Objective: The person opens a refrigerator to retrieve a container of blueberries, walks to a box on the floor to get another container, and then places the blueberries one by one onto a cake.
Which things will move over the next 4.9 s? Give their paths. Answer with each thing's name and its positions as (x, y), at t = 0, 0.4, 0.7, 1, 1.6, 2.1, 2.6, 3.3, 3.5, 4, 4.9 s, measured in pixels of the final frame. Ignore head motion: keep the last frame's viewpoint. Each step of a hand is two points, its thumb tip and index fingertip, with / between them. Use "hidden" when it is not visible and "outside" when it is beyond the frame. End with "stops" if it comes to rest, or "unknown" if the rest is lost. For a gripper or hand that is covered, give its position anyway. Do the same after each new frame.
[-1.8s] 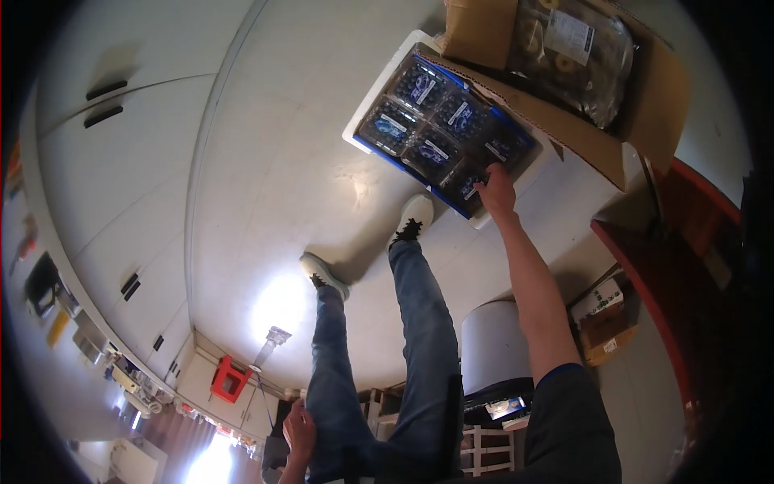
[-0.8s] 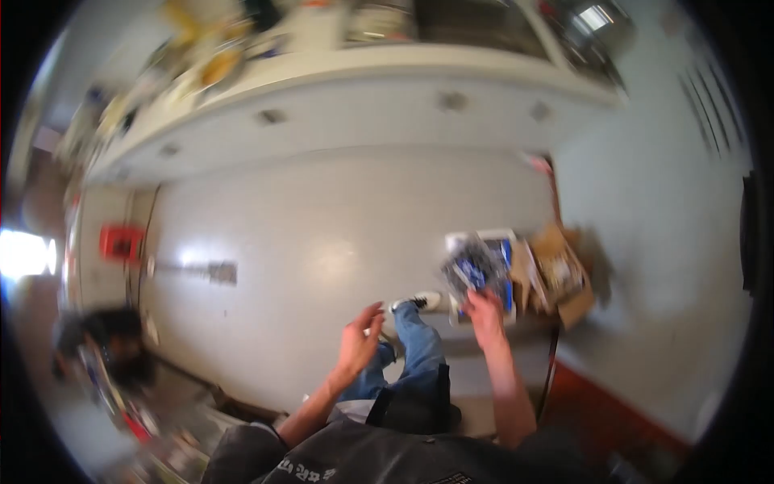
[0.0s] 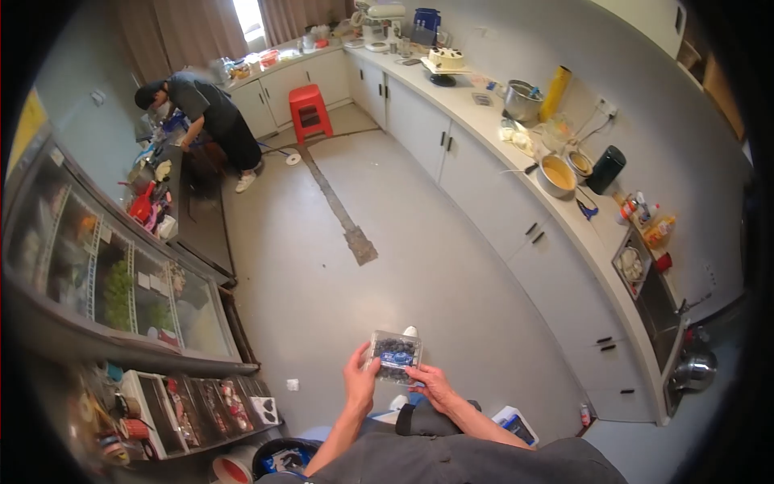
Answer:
clear plastic blueberry container: (397, 356) (384, 247) (378, 196) (363, 149) (363, 94) (364, 54) (370, 50) (395, 58) (405, 62) (410, 66) (414, 70)
left hand: (380, 360)/(372, 343) (371, 252)/(361, 245) (358, 200)/(354, 201) (362, 148)/(346, 134) (363, 98)/(366, 84) (367, 61)/(363, 52) (371, 56)/(370, 49) (391, 63)/(398, 56) (401, 67)/(409, 60) (406, 72)/(413, 64) (412, 78)/(416, 67)
right hand: (410, 369)/(405, 369) (401, 253)/(394, 260) (394, 196)/(388, 204) (377, 155)/(372, 161) (372, 95)/(368, 100) (378, 53)/(375, 58) outside outside outside (431, 66)/(436, 73) (478, 91)/(475, 94)

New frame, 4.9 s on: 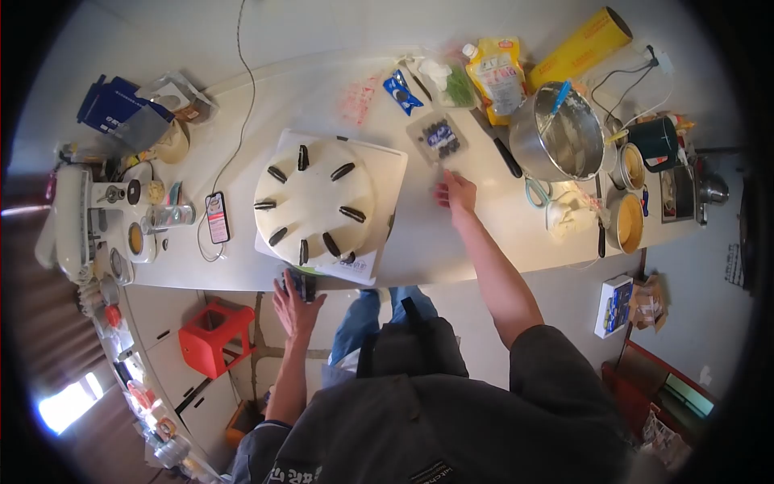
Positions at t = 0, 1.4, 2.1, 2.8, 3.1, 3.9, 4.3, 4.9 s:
clear plastic blueberry container: (301, 286) (465, 226) (481, 198) (485, 199) (483, 201) (478, 193) stops
left hand: (323, 299)/(284, 270) (473, 250)/(467, 210) (490, 220)/(489, 183) (495, 218)/(494, 186) (454, 175)/(431, 164) (458, 235)/(453, 220) (465, 238)/(457, 212) (464, 220)/(454, 198)
right hand: (445, 174)/(442, 180) (480, 243)/(476, 238) (500, 209)/(492, 213) (497, 216)/(491, 218) (499, 213)/(493, 217) (474, 203)/(473, 187) (468, 207)/(466, 189) (470, 205)/(469, 196)

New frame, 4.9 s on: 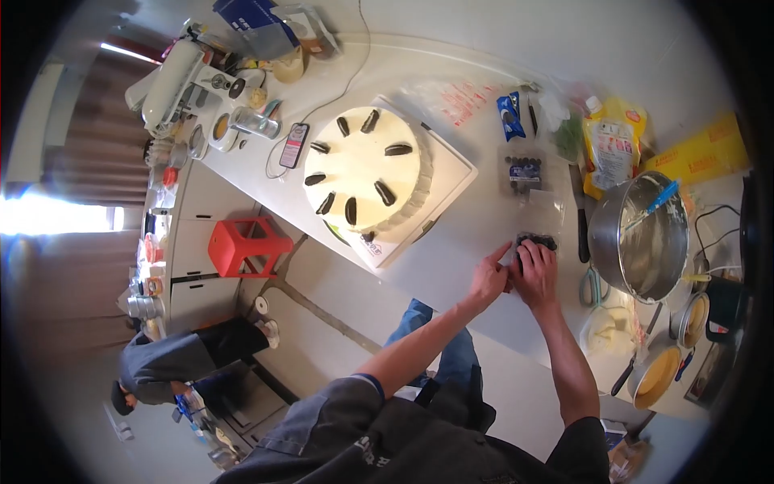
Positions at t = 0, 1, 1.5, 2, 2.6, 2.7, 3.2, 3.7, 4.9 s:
handful of blueberries: hidden hidden hidden (552, 271) (515, 322) (504, 327) (377, 351) (317, 339) (318, 318)
left hand: (505, 270)/(509, 243) (505, 266)/(509, 240) (500, 267)/(500, 249) (532, 246)/(554, 252) (520, 295)/(541, 298) (511, 302)/(531, 303) (377, 335)/(392, 327) (311, 321)/(324, 316) (317, 288)/(333, 286)
right hand: (518, 259)/(521, 249) (521, 265)/(524, 263) (537, 233)/(539, 235) (574, 247)/(560, 255) (567, 337)/(571, 320) (558, 350)/(572, 334) (377, 368)/(384, 362) (304, 351)/(308, 346) (317, 295)/(321, 289)

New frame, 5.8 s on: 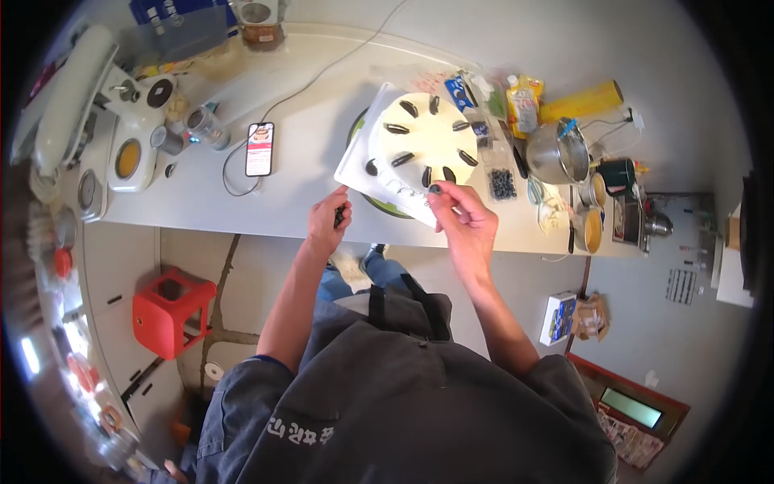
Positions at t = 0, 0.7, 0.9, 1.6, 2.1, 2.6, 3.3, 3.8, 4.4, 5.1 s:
handful of blueberries: (340, 215) (349, 232) (353, 227) (362, 233) (363, 235) (360, 235) (329, 221) (331, 229) (363, 246) (371, 231)
single blueberry: (434, 189) (415, 167) (406, 167) stops
single blueberry: hidden hidden hidden hidden hidden hidden hidden (351, 212) (386, 223) (423, 181)
left hand: (344, 196)/(347, 188) (356, 213)/(360, 205) (361, 208)/(366, 201) (371, 214)/(373, 209) (372, 215)/(374, 210) (367, 213)/(371, 212) (315, 193)/(343, 189) (328, 201)/(347, 204) (376, 219)/(384, 230) (382, 202)/(389, 212)
right hand: (430, 201)/(434, 184) (415, 172)/(421, 164) (409, 173)/(415, 165) (414, 176)/(419, 167) (416, 179)/(420, 170) (420, 194)/(421, 189) (343, 230)/(344, 209) (352, 222)/(355, 197) (389, 230)/(387, 215) (425, 189)/(428, 181)

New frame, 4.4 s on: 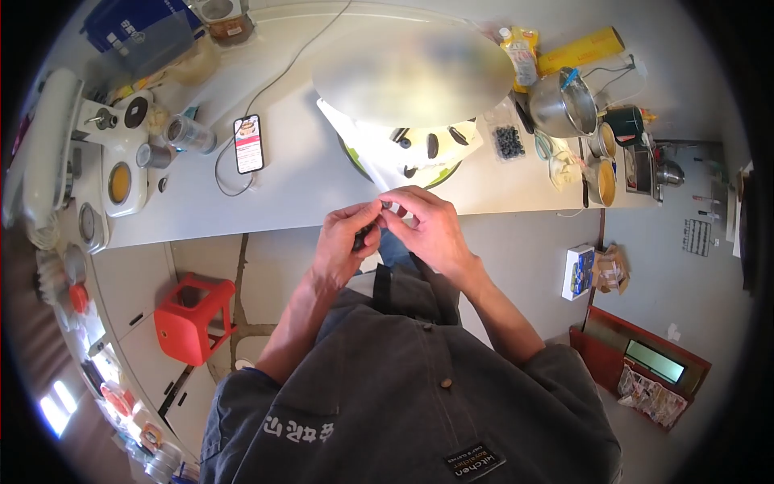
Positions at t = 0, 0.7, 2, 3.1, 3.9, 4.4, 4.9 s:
handful of blueberries: (364, 234) (372, 215) (359, 216) (350, 202) (399, 218) (377, 213) (371, 211)
single blueberry: (386, 204) (420, 153) (416, 149) stops
single blueberry: hidden hidden hidden hidden (415, 187) (427, 151) (425, 150)
left hand: (374, 202)/(385, 213) (379, 182)/(388, 190) (363, 183)/(375, 190) (343, 167)/(374, 163) (407, 182)/(416, 200) (380, 177)/(394, 189) (373, 177)/(390, 189)
right hand: (390, 212)/(386, 197) (424, 162)/(427, 152) (422, 155)/(424, 146) (371, 203)/(367, 184) (419, 196)/(420, 186) (435, 159)/(434, 148) (435, 156)/(432, 148)

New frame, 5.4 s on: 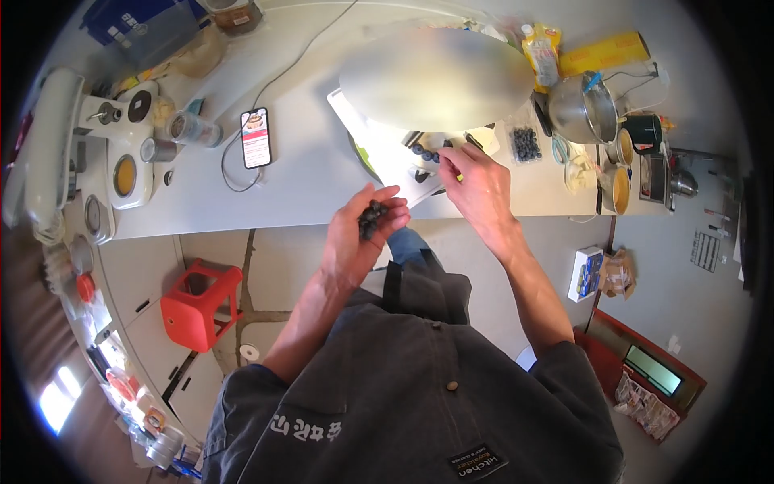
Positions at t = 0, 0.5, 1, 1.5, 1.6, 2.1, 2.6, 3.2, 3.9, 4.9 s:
handful of blueberries: (373, 218) (373, 217) (368, 233) (357, 238) (358, 237) (357, 232) (358, 225) (350, 241) (368, 251) (369, 226)
single blueberry: hidden (388, 203) (413, 185) (430, 139) stops
single blueberry: hidden hidden hidden hidden hidden hidden hidden hidden (386, 221) (443, 145)
left hand: (367, 184)/(396, 190) (361, 178)/(400, 179) (369, 208)/(390, 206) (360, 215)/(375, 212) (359, 213)/(375, 210) (359, 209)/(375, 206) (353, 195)/(383, 194) (345, 210)/(372, 206) (377, 213)/(388, 223) (371, 193)/(385, 202)
right hand: (449, 163)/(446, 157) (398, 214)/(388, 195) (422, 199)/(418, 183) (437, 147)/(435, 134) (438, 145)/(436, 134) (442, 144)/(439, 142) (443, 146)/(440, 141) (371, 237)/(356, 221) (396, 221)/(392, 212) (450, 154)/(450, 141)

